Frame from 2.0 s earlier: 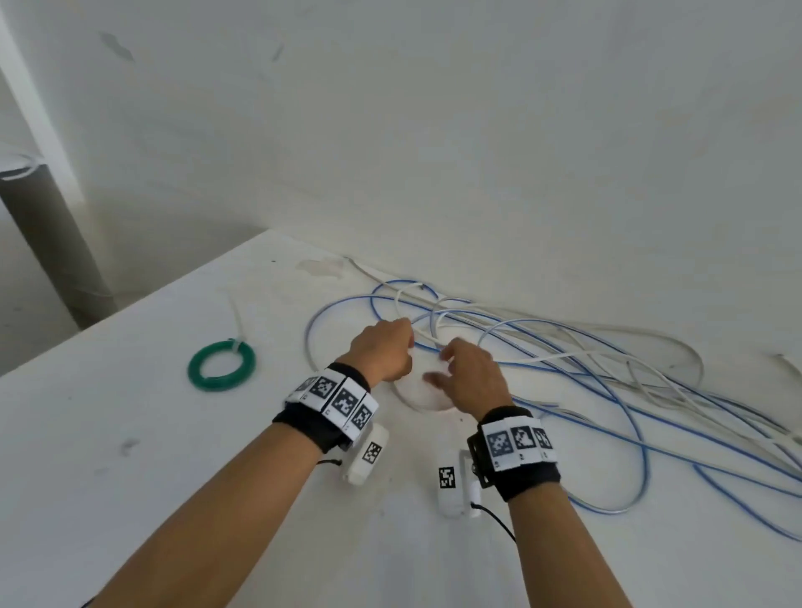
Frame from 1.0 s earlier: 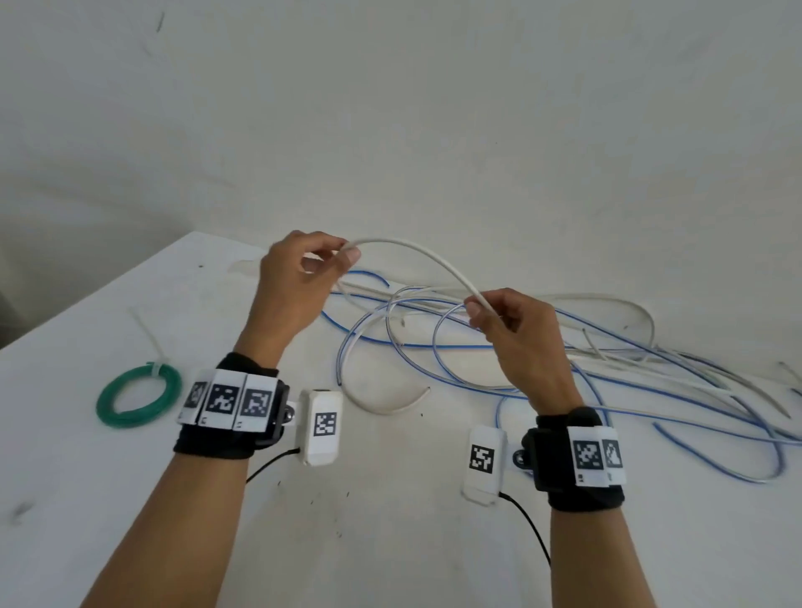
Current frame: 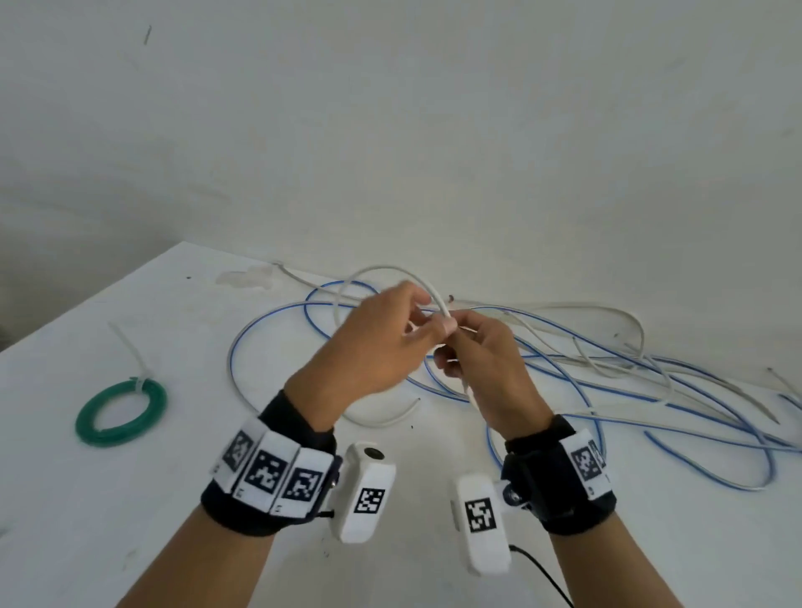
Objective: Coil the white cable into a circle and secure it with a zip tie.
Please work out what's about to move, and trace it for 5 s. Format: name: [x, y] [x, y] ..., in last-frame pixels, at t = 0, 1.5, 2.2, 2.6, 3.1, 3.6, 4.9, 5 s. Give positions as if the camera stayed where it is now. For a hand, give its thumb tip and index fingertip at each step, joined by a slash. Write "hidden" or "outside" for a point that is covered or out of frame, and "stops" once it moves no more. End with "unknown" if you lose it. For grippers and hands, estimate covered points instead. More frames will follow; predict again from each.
white cable (first): [388, 268] [427, 319] [475, 314] [403, 294] [400, 320] [435, 297] [413, 310] [436, 316]
left hand: [451, 318]/[435, 307] [350, 222]/[350, 260] [421, 260]/[417, 304] [293, 224]/[292, 240] [334, 230]/[347, 264] [416, 281]/[419, 321] [372, 261]/[379, 283] [412, 277]/[412, 304]
right hand: [441, 319]/[430, 327] [483, 324]/[501, 362] [531, 289]/[525, 310] [496, 318]/[498, 333] [504, 316]/[504, 344] [450, 301]/[426, 304] [494, 305]/[505, 329] [508, 294]/[516, 322]

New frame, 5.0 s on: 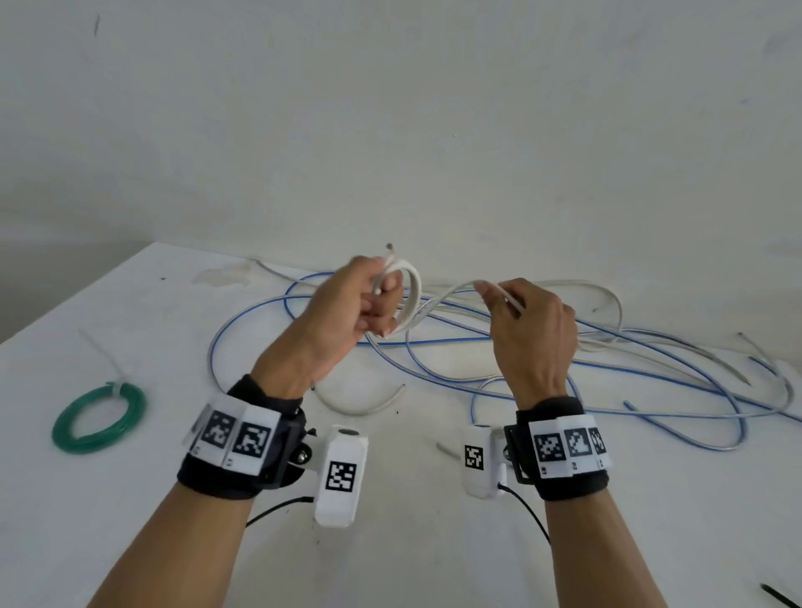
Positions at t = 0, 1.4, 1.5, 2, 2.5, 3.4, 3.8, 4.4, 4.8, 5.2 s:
white cable (first): [412, 301] [341, 264] [342, 265] [413, 325] [426, 302] [430, 284] [424, 304] [407, 340] [392, 340] [391, 334]
left hand: [384, 262]/[385, 289] [305, 228]/[306, 241] [305, 223]/[307, 241] [408, 282]/[399, 320] [432, 282]/[428, 323] [413, 255]/[435, 312] [386, 234]/[400, 296] [395, 248]/[413, 275] [373, 260]/[379, 256] [374, 255]/[373, 263]
right hand: [483, 274]/[493, 302] [379, 331]/[369, 345] [394, 331]/[396, 356] [446, 326]/[470, 345] [444, 290]/[432, 323] [409, 295]/[427, 280] [412, 309]/[426, 277] [425, 295]/[412, 298] [399, 307]/[401, 334] [405, 301]/[402, 305]

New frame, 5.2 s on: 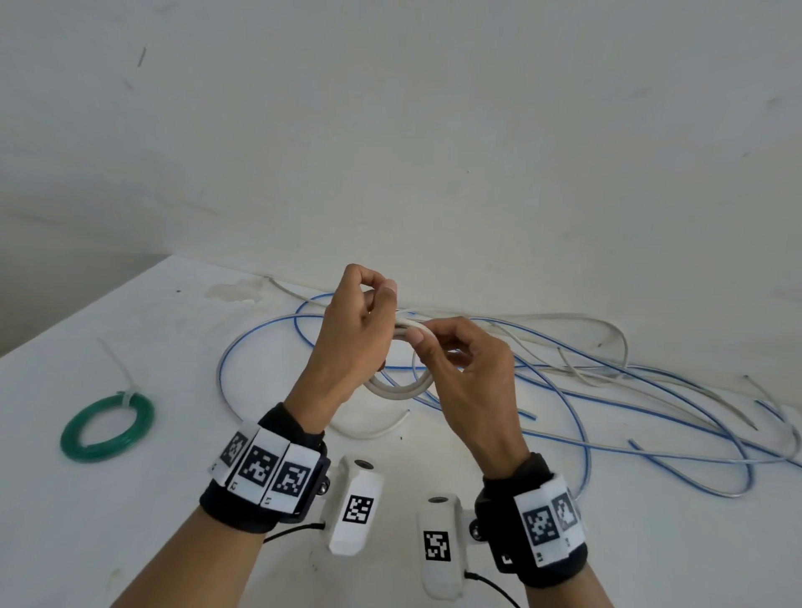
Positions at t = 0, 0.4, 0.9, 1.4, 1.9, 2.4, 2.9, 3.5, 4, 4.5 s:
white cable (first): [401, 361] [407, 363] [431, 344] [420, 357] [548, 515] [590, 547] [484, 416] [403, 372] [413, 364] [420, 364]
black zip tie: hidden hidden hidden hidden hidden outside [545, 378] [408, 330] [417, 350] [421, 348]
left hand: [388, 282]/[387, 291] [394, 285]/[395, 293] [407, 283]/[406, 314] [406, 291]/[402, 316] [570, 452]/[547, 464] [605, 477]/[581, 487] [475, 357]/[463, 373] [385, 317]/[395, 319] [398, 308]/[419, 327] [404, 304]/[422, 325]
right hand: [416, 329]/[413, 332] [410, 342]/[412, 314] [443, 322]/[450, 305] [445, 333]/[437, 321] [688, 533]/[702, 527] outside [551, 356]/[552, 359] [421, 351]/[428, 351] [436, 350]/[433, 342] [441, 352]/[440, 337]

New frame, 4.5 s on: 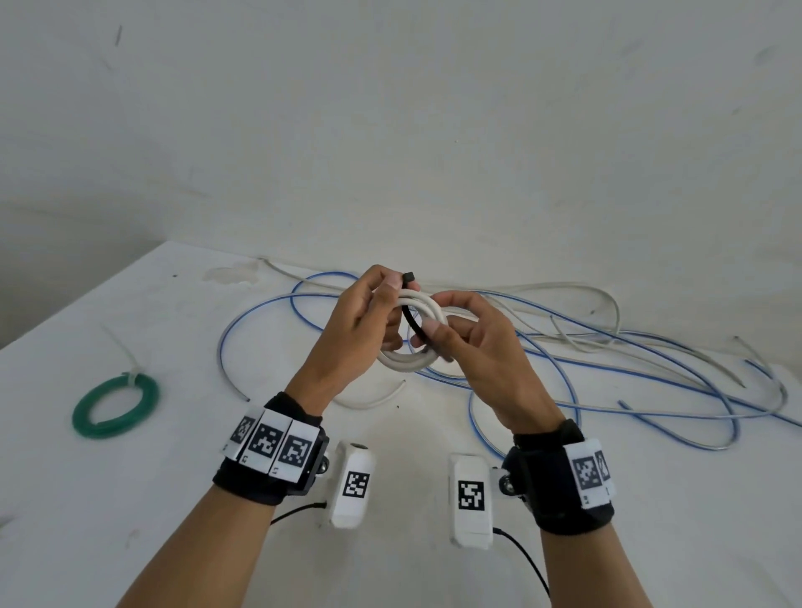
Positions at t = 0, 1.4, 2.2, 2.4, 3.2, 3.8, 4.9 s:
white cable (first): [411, 332] [414, 342] [422, 349] [426, 350] [431, 365] [424, 376] [437, 386]
black zip tie: [411, 317] [417, 322] [434, 325] [434, 327] [458, 300] [452, 308] [469, 309]
left hand: [393, 275]/[412, 294] [411, 283]/[426, 299] [427, 301]/[433, 323] [428, 302]/[434, 326] [419, 301]/[424, 323] [425, 303]/[437, 309] [454, 334]/[431, 343]
right hand: [431, 320]/[430, 305] [427, 315]/[427, 333] [444, 302]/[445, 294] [442, 300]/[442, 301] [454, 296]/[450, 306] [448, 299]/[442, 307] [462, 309]/[456, 321]

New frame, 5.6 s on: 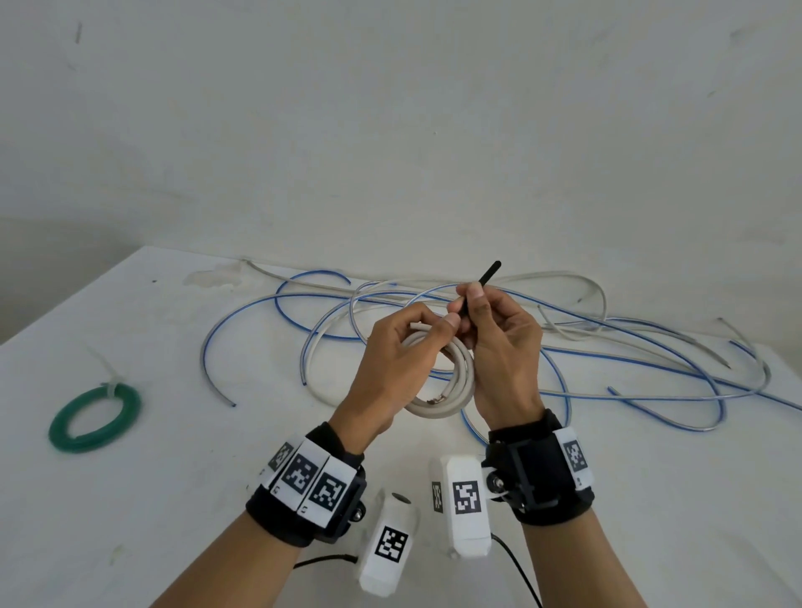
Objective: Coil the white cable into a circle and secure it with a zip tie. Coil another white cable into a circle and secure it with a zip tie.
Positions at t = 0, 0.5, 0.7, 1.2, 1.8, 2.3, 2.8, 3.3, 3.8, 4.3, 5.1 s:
white cable (first): [439, 376] [444, 372] [417, 357] [189, 357] [87, 424] [81, 415] stops
black zip tie: [477, 288] [474, 293] [446, 279] [211, 272] [101, 352] stops
white cable (second): [309, 361] [309, 361] [309, 361] [309, 361] [309, 361] [309, 361] [309, 361] [346, 343] [386, 291] [368, 212] [529, 208]
left hand: [451, 315]/[447, 342] [440, 299]/[446, 330] [408, 287]/[418, 324] [157, 335]/[172, 344] [58, 410]/[36, 406] [76, 373]/[43, 364] [354, 433]/[348, 388] [342, 313]/[316, 321] [381, 285]/[398, 286] [267, 198]/[282, 161] [388, 263]/[366, 220]
right hand: [476, 289]/[455, 295] [485, 280]/[465, 281] [450, 264]/[434, 271] [178, 249]/[200, 272] [102, 401]/[131, 389] [129, 374]/[154, 369] [354, 414]/[364, 391] [348, 364]/[355, 361] [372, 322]/[387, 284] [415, 287]/[413, 291] [464, 161]/[454, 158]

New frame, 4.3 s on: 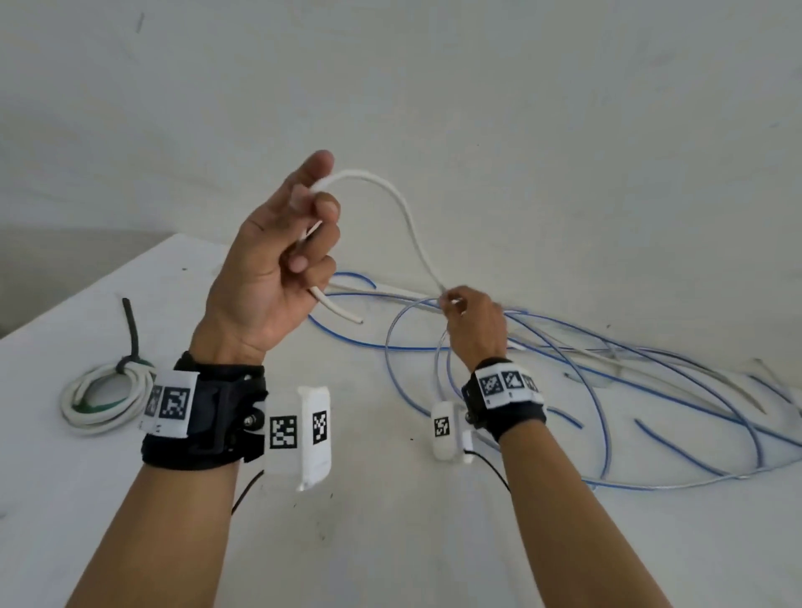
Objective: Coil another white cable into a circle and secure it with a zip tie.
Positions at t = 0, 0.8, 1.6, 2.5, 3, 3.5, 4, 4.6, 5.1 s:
white cable (second): [409, 219] [581, 229] [450, 216] [411, 260] [356, 278] [417, 301] [432, 320] [489, 251] [471, 299]
left hand: [320, 199]/[338, 163] [428, 273]/[407, 228] [322, 182]/[355, 202] [360, 209]/[361, 261] [283, 196]/[303, 203] [402, 241]/[370, 285] [425, 255]/[422, 317] [410, 316]/[453, 291] [485, 327]/[452, 340]
right hand: [444, 298]/[441, 302] [515, 177]/[506, 173] [467, 268]/[447, 271] [431, 272]/[407, 279] [464, 289]/[458, 321] [426, 306]/[464, 242] [481, 266]/[460, 286] [536, 270]/[515, 271] [493, 279]/[478, 287]

